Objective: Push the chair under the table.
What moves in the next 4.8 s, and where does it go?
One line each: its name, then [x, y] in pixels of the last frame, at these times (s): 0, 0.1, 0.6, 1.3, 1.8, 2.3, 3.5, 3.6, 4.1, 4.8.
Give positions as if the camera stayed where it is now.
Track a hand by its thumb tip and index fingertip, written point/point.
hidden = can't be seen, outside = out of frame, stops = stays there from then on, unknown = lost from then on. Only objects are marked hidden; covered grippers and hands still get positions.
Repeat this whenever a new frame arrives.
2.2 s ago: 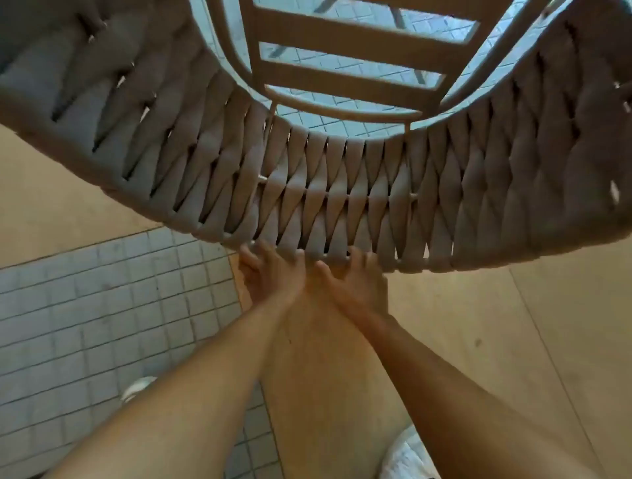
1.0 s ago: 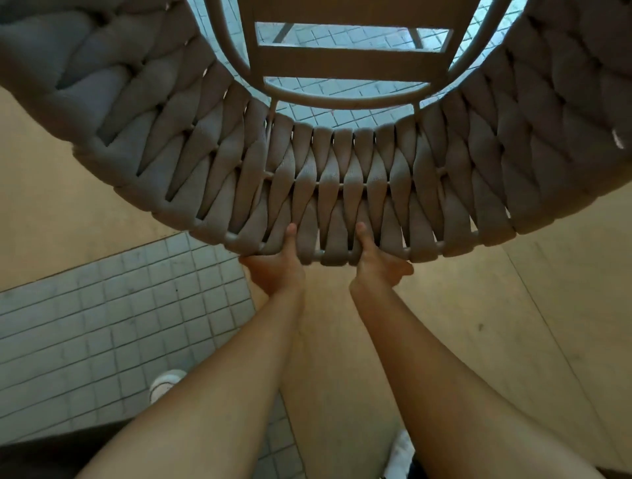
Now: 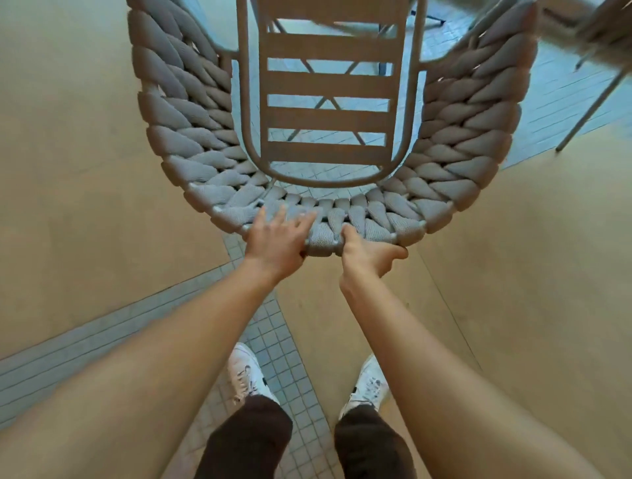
woven gray chair with bare slatted seat: [328, 123] [329, 115] [333, 112] [349, 91] [351, 58] [357, 25] outside outside outside outside
left hand: [302, 248]/[309, 213] [296, 229]/[302, 217] [270, 178]/[275, 179] [294, 140]/[284, 125] [307, 82]/[295, 74] [313, 24]/[303, 21] outside outside outside outside
right hand: [346, 224]/[384, 242] [347, 212]/[381, 233] [298, 200]/[322, 180] [304, 145]/[329, 141] [313, 85]/[337, 85] [323, 33]/[341, 35] outside outside outside outside

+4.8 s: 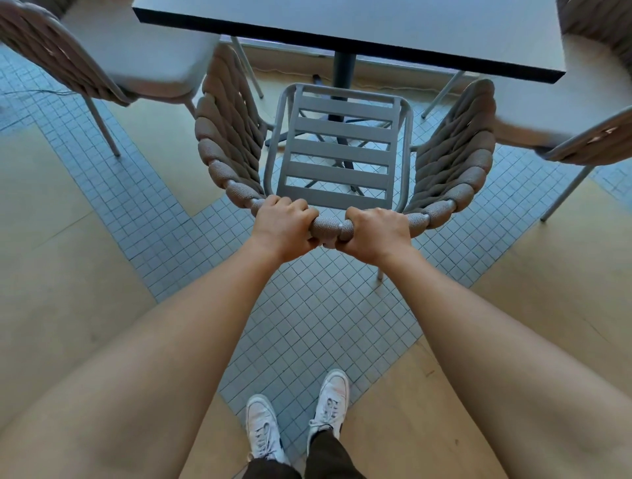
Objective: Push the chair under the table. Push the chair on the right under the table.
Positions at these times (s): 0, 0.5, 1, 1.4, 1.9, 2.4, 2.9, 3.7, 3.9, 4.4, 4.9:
left hand: [322, 237]/[310, 218] [324, 248]/[311, 211] [349, 239]/[344, 195] [391, 211]/[387, 164] [476, 188]/[478, 134] [622, 199]/[608, 146] outside outside outside outside outside
right hand: [333, 237]/[356, 225] [335, 254]/[351, 210] [378, 239]/[395, 203] [425, 217]/[450, 178] [522, 197]/[565, 154] outside outside outside outside outside outside

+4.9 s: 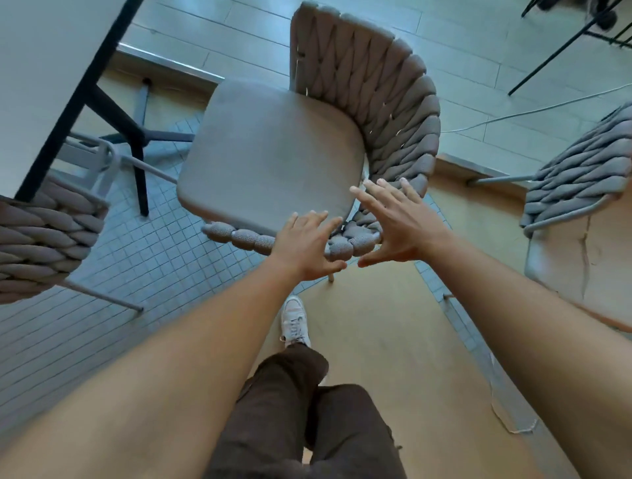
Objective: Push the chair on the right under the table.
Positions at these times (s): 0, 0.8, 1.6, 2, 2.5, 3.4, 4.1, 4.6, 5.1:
woven gray chair with seat cushion: [301, 148] [296, 156] [268, 133] [252, 125] [228, 126] [220, 124] [222, 127] [228, 128] [225, 122]
left hand: [347, 263]/[338, 215] [380, 244]/[369, 227] [340, 205]/[326, 197] [323, 195]/[309, 190] [295, 188]/[279, 186] [294, 194]/[277, 173] [310, 171]/[284, 171] [306, 182]/[286, 182] [304, 175]/[284, 175]
right hand: [357, 265]/[356, 186] [393, 233]/[389, 212] [348, 193]/[360, 178] [329, 181]/[339, 168] [299, 178]/[311, 163] [303, 180]/[296, 170] [323, 141]/[317, 130] [325, 160]/[322, 145] [322, 145]/[316, 134]

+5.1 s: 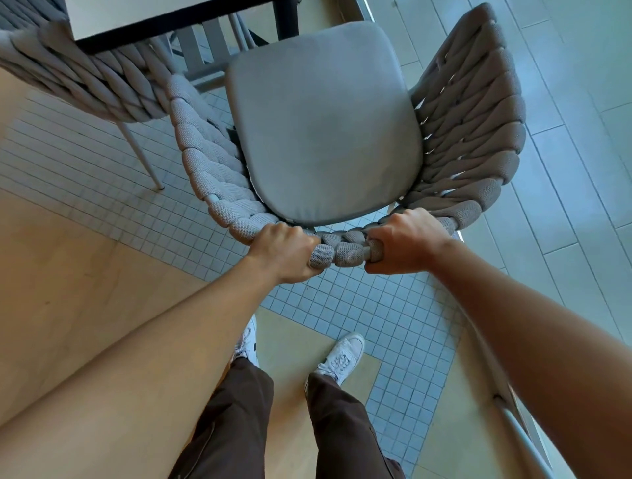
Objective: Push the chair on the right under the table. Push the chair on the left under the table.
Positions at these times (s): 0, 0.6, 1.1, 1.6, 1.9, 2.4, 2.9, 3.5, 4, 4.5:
left hand: [324, 263]/[312, 240] [331, 269]/[319, 247] [310, 249]/[301, 220] [112, 199]/[113, 164] outside outside outside outside outside outside
right hand: [368, 259]/[380, 241] [373, 261]/[382, 246] [339, 266]/[348, 221] [157, 226]/[192, 165] outside/[32, 119] outside outside outside outside outside

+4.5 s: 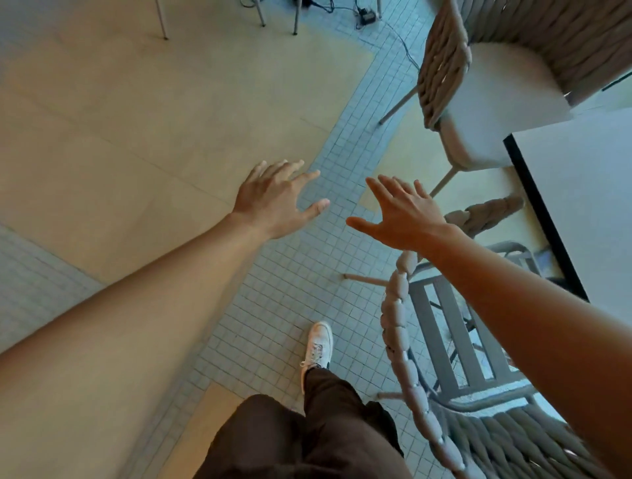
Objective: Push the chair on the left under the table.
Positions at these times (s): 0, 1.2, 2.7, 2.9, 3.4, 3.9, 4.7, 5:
woven gray chair with seat cushion: [499, 84] [499, 84] [499, 84] [499, 84] [499, 84] [499, 84] [520, 49] [524, 61]
left hand: [324, 200]/[313, 169] [325, 36]/[333, 22] outside outside outside outside outside outside
right hand: [349, 218]/[371, 173] [347, 55]/[390, 40] outside outside outside outside outside outside

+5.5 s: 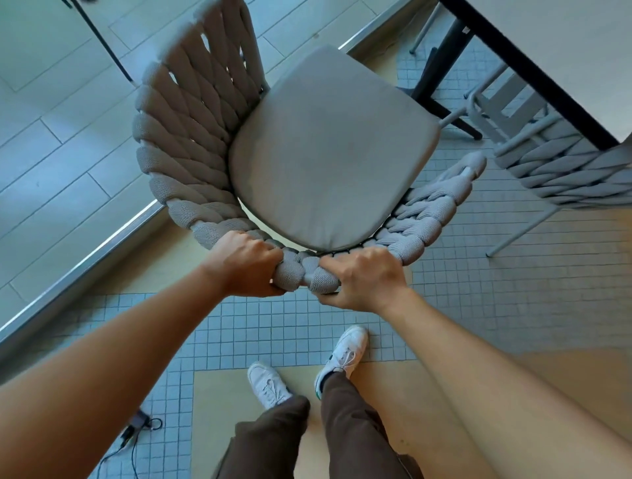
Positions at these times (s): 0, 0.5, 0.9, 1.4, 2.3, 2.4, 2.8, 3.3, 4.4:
woven gray chair with seat cushion: [311, 153] [313, 150] [309, 152] [319, 128] [347, 103] [348, 100] [349, 102] [347, 96] [377, 94]
left hand: [288, 283]/[267, 263] [246, 270]/[246, 239] [215, 252]/[212, 222] [223, 213]/[223, 186] [266, 174]/[270, 152] [269, 172]/[275, 149] [284, 191]/[289, 163] [289, 184]/[286, 160] [320, 185]/[297, 179]
right hand: [320, 290]/[334, 268] [269, 289]/[291, 261] [237, 272]/[262, 261] [237, 229]/[264, 224] [279, 194]/[305, 193] [281, 190]/[307, 189] [305, 200]/[338, 197] [302, 200]/[339, 199] [343, 223]/[345, 204]

